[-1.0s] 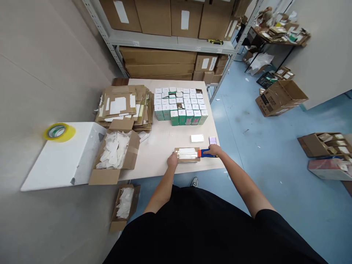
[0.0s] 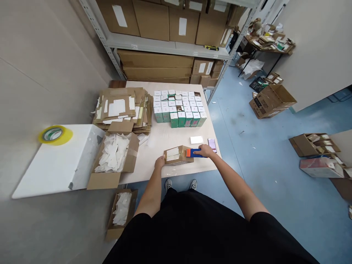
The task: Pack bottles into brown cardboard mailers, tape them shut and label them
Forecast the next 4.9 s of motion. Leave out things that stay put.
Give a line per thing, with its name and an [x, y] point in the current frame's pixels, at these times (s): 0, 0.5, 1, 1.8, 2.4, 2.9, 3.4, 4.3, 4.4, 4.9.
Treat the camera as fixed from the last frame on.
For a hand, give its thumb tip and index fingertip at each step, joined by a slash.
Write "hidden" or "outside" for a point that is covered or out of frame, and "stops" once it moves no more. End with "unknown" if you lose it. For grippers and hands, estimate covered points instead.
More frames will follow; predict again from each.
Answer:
small brown cardboard mailer: [178, 155] [167, 158] [179, 157] [191, 156] [173, 157] [180, 158] [193, 159] [179, 156] [179, 156] [173, 157]
blue and orange tape dispenser: [194, 153] [169, 155] [183, 154] [212, 157] [176, 155] [180, 156] [199, 157] [192, 154] [185, 154] [175, 153]
left hand: [167, 154]/[165, 154] [160, 150]/[163, 154] [173, 149]/[175, 153] [183, 150]/[183, 153] [159, 149]/[162, 151] [171, 152]/[173, 151] [183, 154]/[183, 154] [166, 152]/[165, 151] [165, 151]/[165, 150] [165, 149]/[166, 148]
right hand: [193, 153]/[199, 154] [167, 155]/[174, 152] [181, 153]/[188, 151] [211, 156]/[216, 158] [173, 154]/[180, 155] [178, 155]/[185, 154] [198, 157]/[204, 157] [193, 153]/[198, 154] [185, 152]/[190, 153] [173, 151]/[180, 150]

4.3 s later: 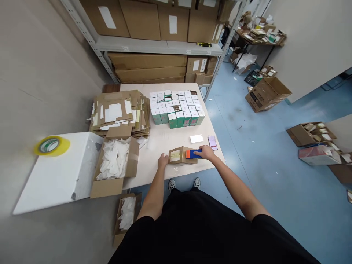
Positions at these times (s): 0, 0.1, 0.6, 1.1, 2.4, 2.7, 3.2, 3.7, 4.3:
small brown cardboard mailer: [182, 156] [182, 156] [175, 158] [177, 155] [176, 154] [176, 155] [176, 155] [178, 154] [174, 143]
blue and orange tape dispenser: [194, 154] [187, 154] [177, 154] [200, 153] [208, 156] stops
left hand: [168, 154]/[166, 153] [166, 152]/[166, 151] [167, 151]/[168, 149] [168, 151]/[169, 152] [167, 152]/[168, 153] [167, 152]/[168, 152] [168, 152]/[168, 152] [170, 154]/[170, 149] [171, 152]/[171, 144]
right hand: [194, 153]/[200, 153] [186, 153]/[192, 152] [175, 152]/[181, 150] [197, 152]/[203, 151] [207, 159]/[207, 158] [193, 155]/[192, 152] [184, 157]/[185, 152] [190, 149]/[185, 152] [189, 150]/[190, 144]

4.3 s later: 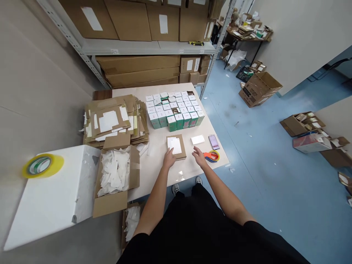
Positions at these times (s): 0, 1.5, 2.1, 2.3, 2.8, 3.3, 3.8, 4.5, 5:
small brown cardboard mailer: [176, 147] [182, 152] stops
stack of white labels: [197, 139] [200, 136] [201, 138] [197, 140] [207, 139] [211, 136] stops
white adhesive label: hidden hidden hidden hidden [187, 145] [196, 138] [195, 134] [197, 133] [208, 137]
left hand: [175, 157]/[173, 148] [189, 148]/[187, 144] [196, 137]/[196, 139] [193, 138]/[192, 140] [184, 143]/[181, 146] [196, 142]/[193, 143] [199, 137]/[195, 137] [200, 137]/[191, 135] [208, 142]/[206, 140]
right hand: [193, 153]/[193, 146] [204, 136]/[205, 137] [206, 140]/[201, 132] [200, 141]/[197, 140] [203, 138]/[203, 139] [203, 142]/[201, 142] [208, 142]/[206, 141] stops

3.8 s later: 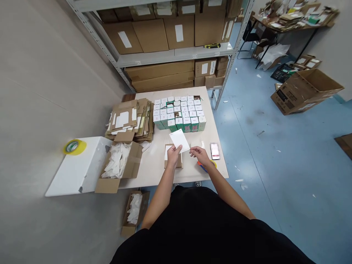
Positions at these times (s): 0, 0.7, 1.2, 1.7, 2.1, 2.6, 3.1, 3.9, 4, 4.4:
white adhesive label: [179, 141] [180, 141] [189, 146] [187, 149] stops
left hand: [182, 145]/[182, 144] [182, 145]/[177, 141] [187, 151]/[188, 149] [185, 151]/[188, 150] [185, 152]/[188, 150] [187, 153]/[189, 151] [187, 153]/[187, 149] [183, 150]/[184, 150] [178, 148]/[182, 148] [189, 152]/[184, 147]

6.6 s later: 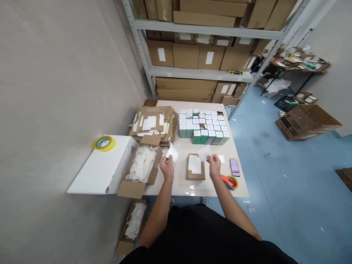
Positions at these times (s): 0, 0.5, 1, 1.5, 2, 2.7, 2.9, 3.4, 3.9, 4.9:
white adhesive label: [205, 153] [151, 159] [148, 167] [184, 162] [197, 165] [200, 167] [200, 168] stops
white label backing paper: [172, 153] [126, 178] hidden hidden hidden hidden hidden hidden hidden hidden
left hand: [170, 155]/[172, 158] [125, 177]/[127, 175] [151, 172]/[151, 170] [180, 168]/[176, 169] [191, 169]/[190, 170] [196, 173]/[195, 173] [196, 174]/[196, 174] [195, 174]/[196, 174] [195, 175]/[196, 175] [198, 177]/[200, 169]
right hand: [209, 155]/[209, 157] [148, 165]/[151, 161] [148, 168]/[150, 171] [186, 169]/[187, 171] unknown

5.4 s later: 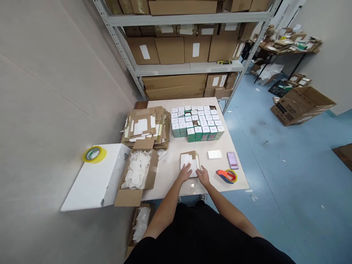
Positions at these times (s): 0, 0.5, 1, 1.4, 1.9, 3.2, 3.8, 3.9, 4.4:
small brown cardboard mailer: [190, 164] [180, 166] [180, 164] [176, 157] [157, 173] outside hidden hidden hidden
left hand: [191, 171]/[191, 164] [179, 177]/[176, 169] [176, 175]/[174, 165] [175, 171]/[168, 162] [164, 193]/[151, 186] outside unknown
right hand: [195, 170]/[196, 170] [186, 175]/[187, 170] [184, 173]/[186, 167] [184, 168]/[185, 158] [174, 183]/[170, 170] outside outside unknown

